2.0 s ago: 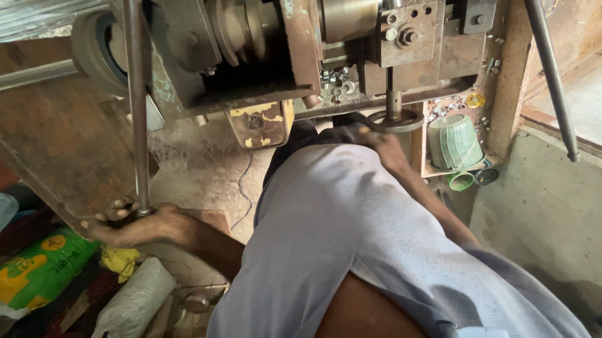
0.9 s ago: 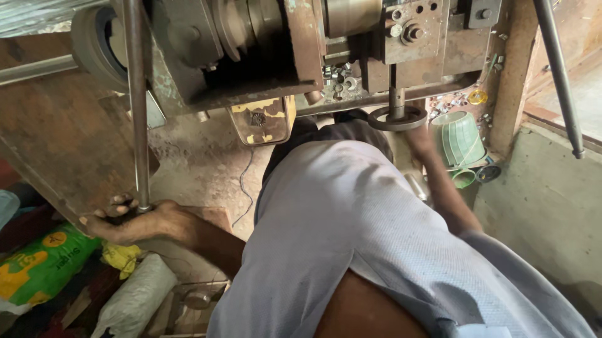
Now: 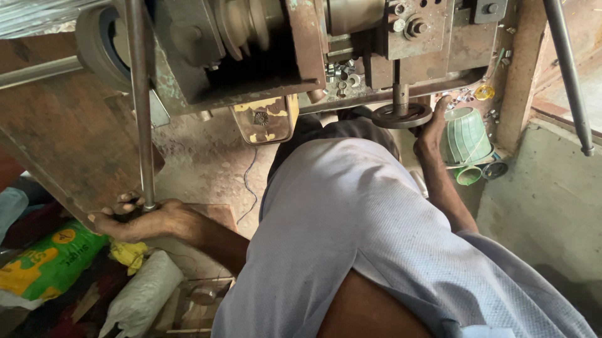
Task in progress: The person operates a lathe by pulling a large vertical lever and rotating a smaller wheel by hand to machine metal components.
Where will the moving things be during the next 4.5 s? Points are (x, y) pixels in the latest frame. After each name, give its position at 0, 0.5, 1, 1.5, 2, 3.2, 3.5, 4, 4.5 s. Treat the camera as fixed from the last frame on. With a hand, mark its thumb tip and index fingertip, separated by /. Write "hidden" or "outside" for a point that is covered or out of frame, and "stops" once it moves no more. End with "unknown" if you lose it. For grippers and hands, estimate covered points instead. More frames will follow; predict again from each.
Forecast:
left hand: (98, 219)/(111, 210) (99, 217)/(103, 204) (103, 222)/(116, 211) (94, 223)/(95, 209) (99, 219)/(102, 206) (108, 220)/(115, 210) (100, 221)/(102, 207) (96, 221)/(100, 208) (100, 222)/(97, 206)
right hand: (450, 101)/(416, 109) (410, 123)/(403, 126) (394, 121)/(396, 122) (389, 132)/(386, 122) (450, 105)/(430, 105) (389, 127)/(383, 125) (387, 131)/(376, 133) (402, 124)/(394, 130) (454, 103)/(417, 110)

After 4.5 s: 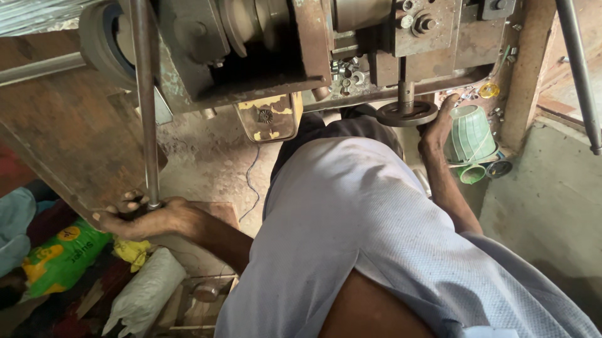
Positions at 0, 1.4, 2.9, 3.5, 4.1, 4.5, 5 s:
left hand: (101, 219)/(98, 203) (99, 216)/(106, 205) (105, 218)/(108, 207) (107, 220)/(115, 208) (95, 216)/(107, 206) (101, 216)/(114, 208) (105, 221)/(120, 210)
right hand: (458, 99)/(420, 106) (405, 131)/(398, 131) (381, 119)/(385, 119) (401, 114)/(394, 112) (394, 125)/(389, 119) (464, 101)/(434, 101) (462, 99)/(423, 106)

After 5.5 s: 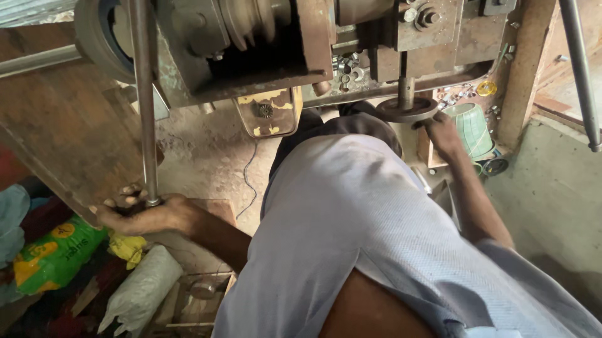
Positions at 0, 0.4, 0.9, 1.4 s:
left hand: (97, 213)/(108, 203) (142, 194)/(117, 198) (92, 212)/(101, 201) (95, 209)/(106, 200)
right hand: (419, 120)/(412, 124) (402, 115)/(396, 111) (401, 124)/(399, 116) (457, 98)/(425, 100)

